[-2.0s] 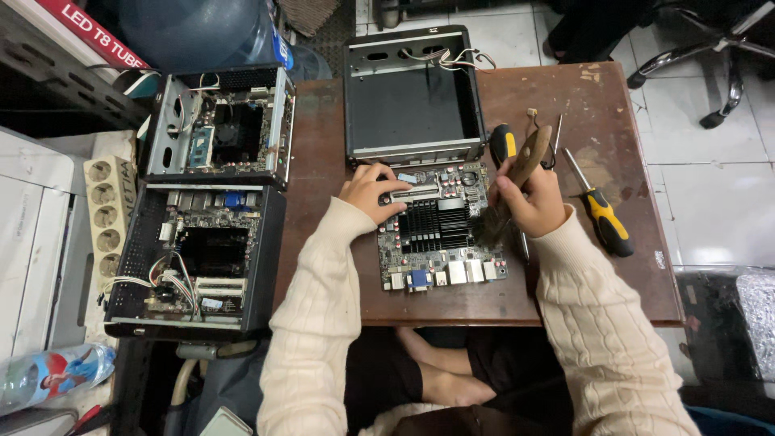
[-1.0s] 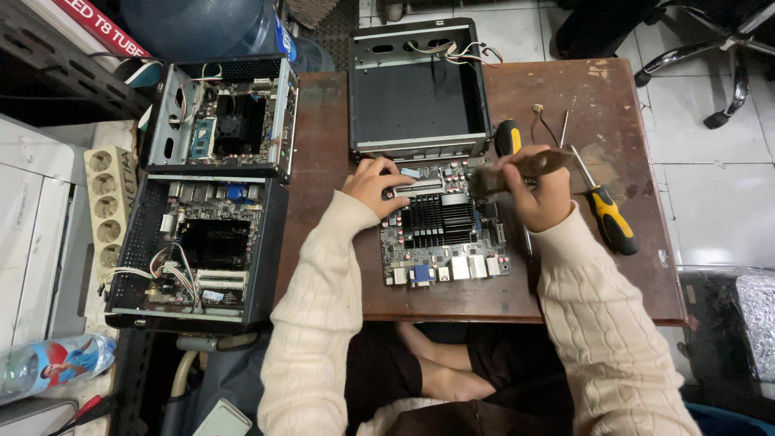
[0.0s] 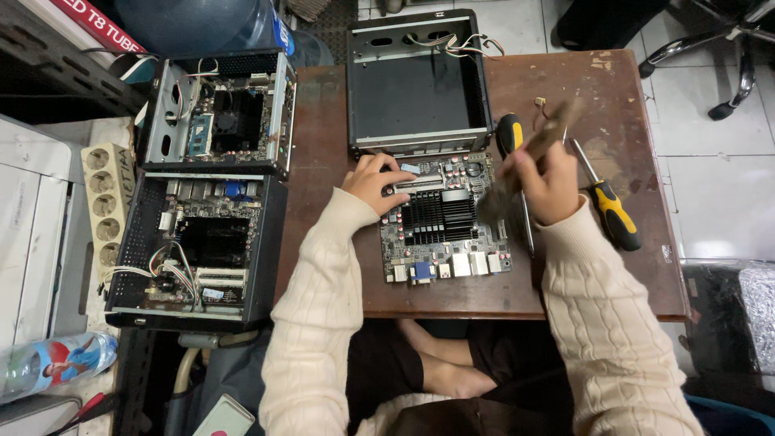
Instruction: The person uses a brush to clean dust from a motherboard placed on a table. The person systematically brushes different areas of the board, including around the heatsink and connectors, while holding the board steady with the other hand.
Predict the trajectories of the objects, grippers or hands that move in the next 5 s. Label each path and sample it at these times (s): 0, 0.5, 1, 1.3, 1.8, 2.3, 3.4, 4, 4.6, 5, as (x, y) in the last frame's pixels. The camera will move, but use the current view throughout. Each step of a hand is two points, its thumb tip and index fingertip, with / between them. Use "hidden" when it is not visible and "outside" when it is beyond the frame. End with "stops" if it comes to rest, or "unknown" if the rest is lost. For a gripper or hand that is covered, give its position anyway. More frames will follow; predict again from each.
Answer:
wooden-handled paintbrush: (526, 162) (534, 152) (524, 156) (523, 158) (530, 156) (526, 155) (514, 164) (501, 176) (487, 185) (505, 177)
right hand: (518, 149)/(523, 153) (527, 141)/(537, 147) (521, 145)/(528, 147) (513, 150)/(522, 149) (517, 152)/(527, 149) (505, 151)/(518, 148) (496, 161)/(504, 149) (483, 173)/(485, 163) (472, 183)/(470, 165) (495, 176)/(495, 151)

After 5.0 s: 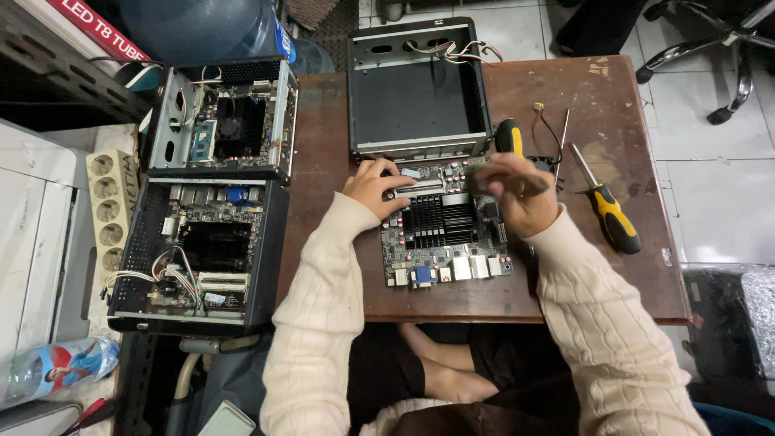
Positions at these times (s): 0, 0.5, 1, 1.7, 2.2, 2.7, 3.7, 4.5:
wooden-handled paintbrush: (505, 180) (498, 180) (507, 190) (539, 177) (496, 199) (481, 203) (473, 212) (484, 209)
right hand: (495, 179)/(495, 154) (477, 179)/(481, 160) (494, 191)/(493, 166) (532, 167)/(530, 148) (497, 196)/(492, 180) (473, 203)/(468, 190) (466, 216)/(470, 207) (480, 211)/(486, 198)

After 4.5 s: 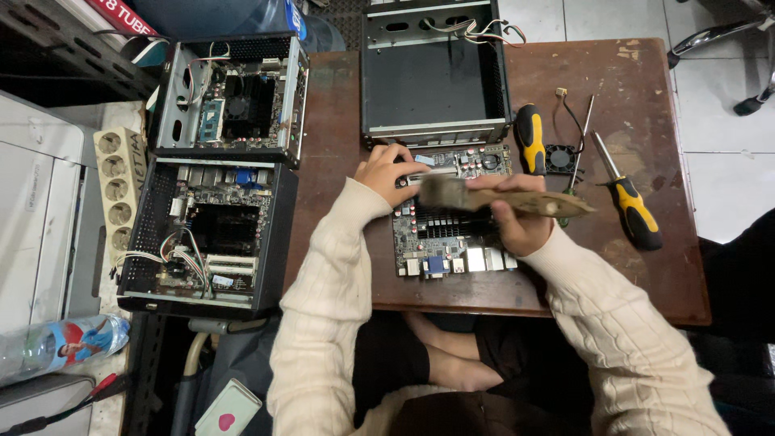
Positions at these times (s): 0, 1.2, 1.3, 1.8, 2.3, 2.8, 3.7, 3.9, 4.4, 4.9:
wooden-handled paintbrush: (501, 200) (473, 149) (473, 150) (477, 183) (492, 179) (479, 188) (479, 183) (481, 179) (485, 190) (473, 188)
right hand: (497, 202)/(503, 188) (455, 155)/(466, 144) (455, 154)/(466, 145) (451, 185)/(462, 173) (472, 181)/(478, 165) (450, 198)/(455, 185) (457, 182)/(462, 174) (459, 183)/(462, 174) (458, 192)/(459, 182) (452, 195)/(447, 185)

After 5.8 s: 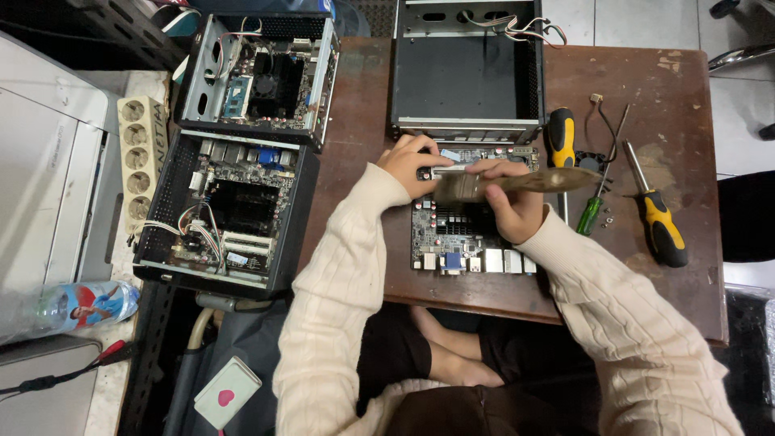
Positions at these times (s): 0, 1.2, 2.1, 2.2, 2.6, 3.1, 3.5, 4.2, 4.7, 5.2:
wooden-handled paintbrush: (513, 184) (484, 196) (489, 192) (485, 195) (483, 194) (502, 187) (495, 190) (560, 174) (621, 150) (620, 153)
left hand: (438, 184)/(449, 168) (428, 167)/(437, 163) (427, 177)/(439, 163) stops
right hand: (488, 187)/(487, 177) (466, 197)/(465, 189) (474, 196)/(468, 184) (469, 200)/(463, 187) (466, 196)/(467, 190) (482, 189)/(482, 182) (472, 208)/(475, 203) (535, 172)/(537, 165) (625, 143)/(620, 128) (604, 144)/(618, 139)

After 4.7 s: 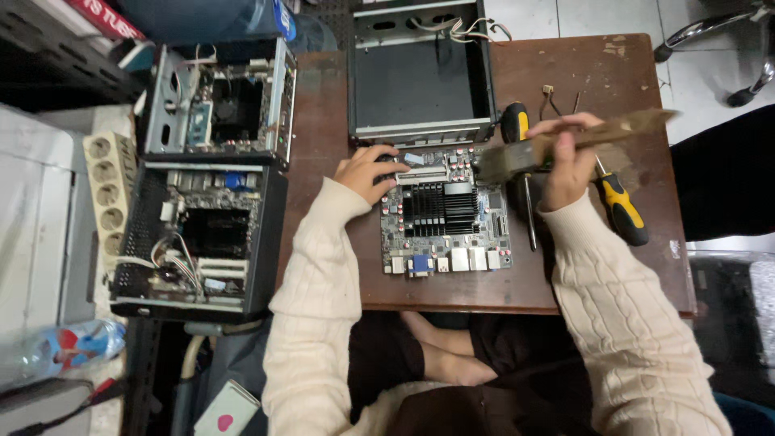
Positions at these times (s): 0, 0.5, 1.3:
wooden-handled paintbrush: (567, 142) (567, 145) (548, 153)
right hand: (568, 135)/(564, 121) (550, 138)/(563, 131) (543, 146)/(543, 132)

